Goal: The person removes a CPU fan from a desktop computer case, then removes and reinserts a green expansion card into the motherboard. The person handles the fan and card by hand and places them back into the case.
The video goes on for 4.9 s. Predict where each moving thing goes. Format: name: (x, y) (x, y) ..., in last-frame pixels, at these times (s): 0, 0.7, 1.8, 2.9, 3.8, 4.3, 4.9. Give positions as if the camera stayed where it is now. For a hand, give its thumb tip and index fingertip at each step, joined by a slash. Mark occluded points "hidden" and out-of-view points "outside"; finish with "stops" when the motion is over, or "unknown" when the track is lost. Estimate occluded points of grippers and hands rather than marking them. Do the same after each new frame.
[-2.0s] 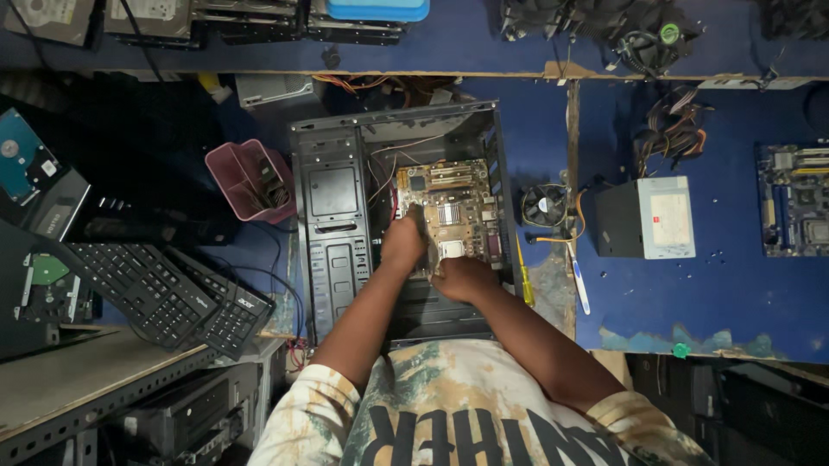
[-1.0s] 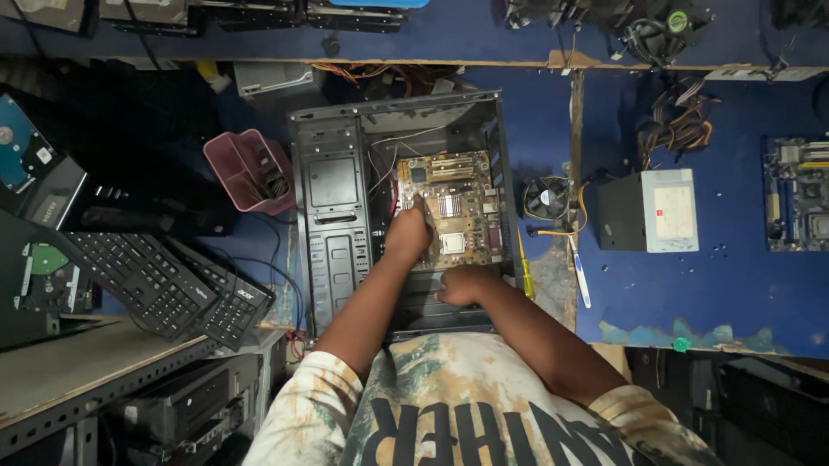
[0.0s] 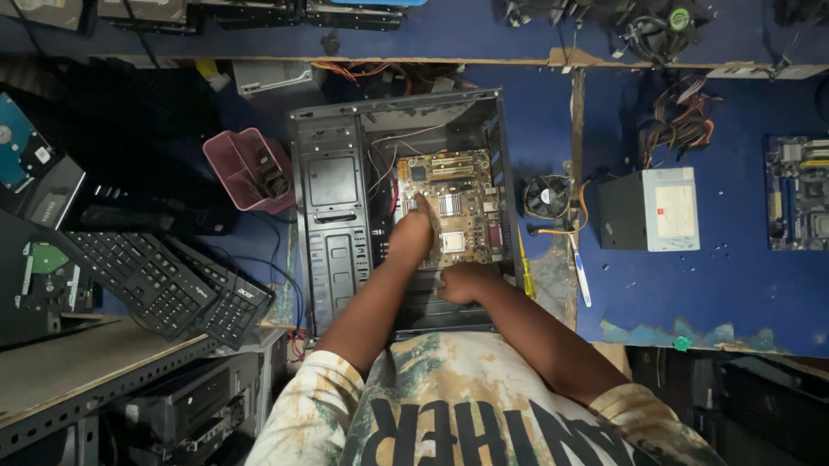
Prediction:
left hand: (420, 224)/(413, 192) (424, 247)/(422, 198) (426, 251)/(421, 198) (417, 240)/(417, 217) (428, 252)/(416, 213) (421, 229)/(420, 213) (429, 235)/(423, 220)
right hand: (441, 294)/(451, 288) (440, 294)/(452, 287) (439, 294)/(449, 287) (440, 287)/(450, 282) (435, 257)/(449, 253) (437, 235)/(440, 223) (431, 235)/(441, 227)

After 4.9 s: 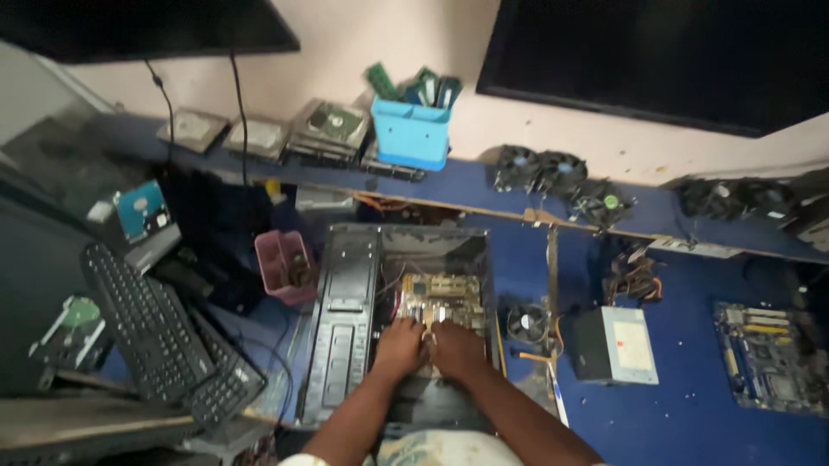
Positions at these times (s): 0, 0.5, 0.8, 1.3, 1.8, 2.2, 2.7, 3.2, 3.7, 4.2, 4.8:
left hand: (425, 345)/(421, 331) (428, 341)/(424, 327) (427, 341)/(422, 329) (420, 358)/(414, 351) (423, 364)/(414, 363) (426, 365)/(414, 362) (418, 377)/(412, 365) (413, 362)/(411, 363) (417, 367)/(412, 365) (415, 360)/(412, 359) (432, 355)/(415, 359)
right hand: (428, 340)/(437, 335) (431, 337)/(440, 335) (435, 344)/(443, 335) (433, 346)/(441, 335) (422, 319)/(431, 312) (417, 313)/(424, 313) (418, 316)/(422, 307) (419, 317)/(422, 306) (419, 317)/(421, 306) (418, 318)/(423, 304) (417, 321)/(425, 322)

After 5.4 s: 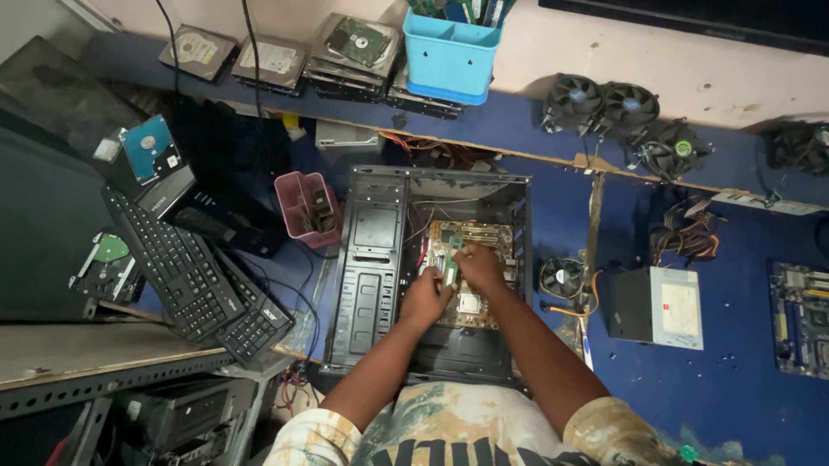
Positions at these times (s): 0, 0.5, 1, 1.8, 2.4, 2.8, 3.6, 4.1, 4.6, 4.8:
green RAM stick: (452, 263) (449, 280) (447, 281) stops
left hand: (453, 288)/(439, 277) (454, 307)/(440, 307) (452, 311)/(438, 303) (449, 309)/(440, 304) (451, 310)/(440, 302) (451, 311)/(444, 299) (448, 304)/(441, 296) stops
right hand: (456, 256)/(459, 260) (450, 275)/(461, 276) (446, 278)/(458, 277) (443, 278)/(451, 274) (444, 283)/(451, 279) (446, 289)/(452, 282) (446, 295)/(446, 291) stops

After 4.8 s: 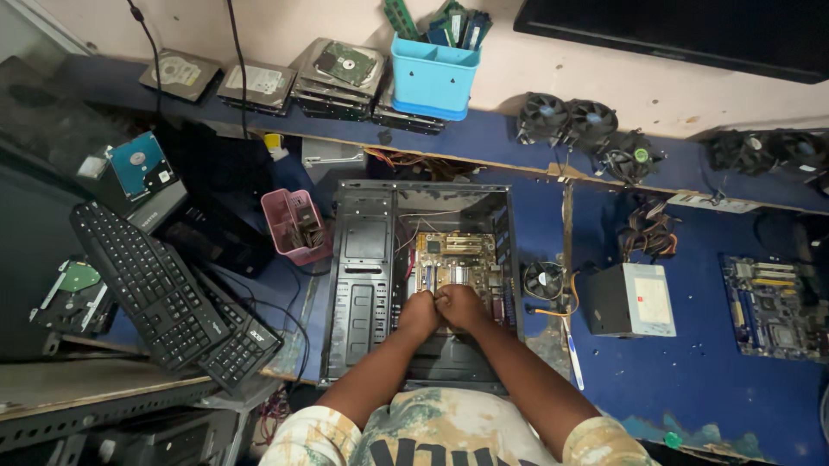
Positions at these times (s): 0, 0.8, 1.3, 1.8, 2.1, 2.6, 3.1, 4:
right hand: (441, 302)/(436, 299) (439, 302)/(439, 298) (439, 304)/(440, 299) (438, 304)/(439, 302) (439, 303)/(441, 302) (440, 303)/(439, 304) (439, 305)/(438, 305) (439, 306)/(434, 278)

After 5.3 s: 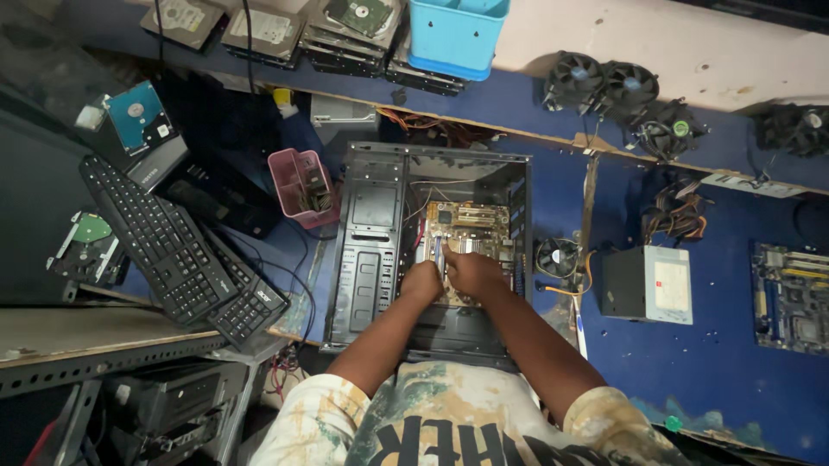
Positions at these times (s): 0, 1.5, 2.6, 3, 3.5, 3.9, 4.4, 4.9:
left hand: (436, 285)/(434, 279) (445, 277)/(432, 279) (428, 293)/(424, 288) (428, 288)/(425, 285) (428, 288)/(425, 284) (445, 283)/(433, 278) (442, 281)/(434, 274) (427, 246)/(428, 243)
right hand: (452, 270)/(441, 250) (448, 267)/(445, 251) (450, 259)/(445, 238) (448, 259)/(442, 230) (448, 257)/(441, 229) (439, 262)/(449, 265) (437, 257)/(450, 263) (442, 250)/(453, 252)

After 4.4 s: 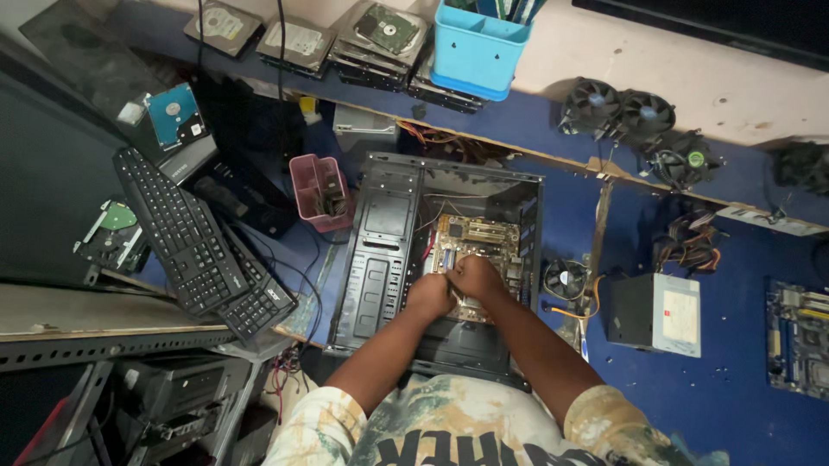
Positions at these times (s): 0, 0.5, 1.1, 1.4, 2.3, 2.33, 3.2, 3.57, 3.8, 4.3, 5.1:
left hand: (452, 298)/(444, 291) (439, 262)/(441, 259) (454, 277)/(449, 254) (447, 284)/(440, 268) (449, 299)/(444, 292) (448, 299)/(444, 292) (446, 302)/(442, 290) (442, 296)/(440, 292) (440, 299)/(439, 294) stops

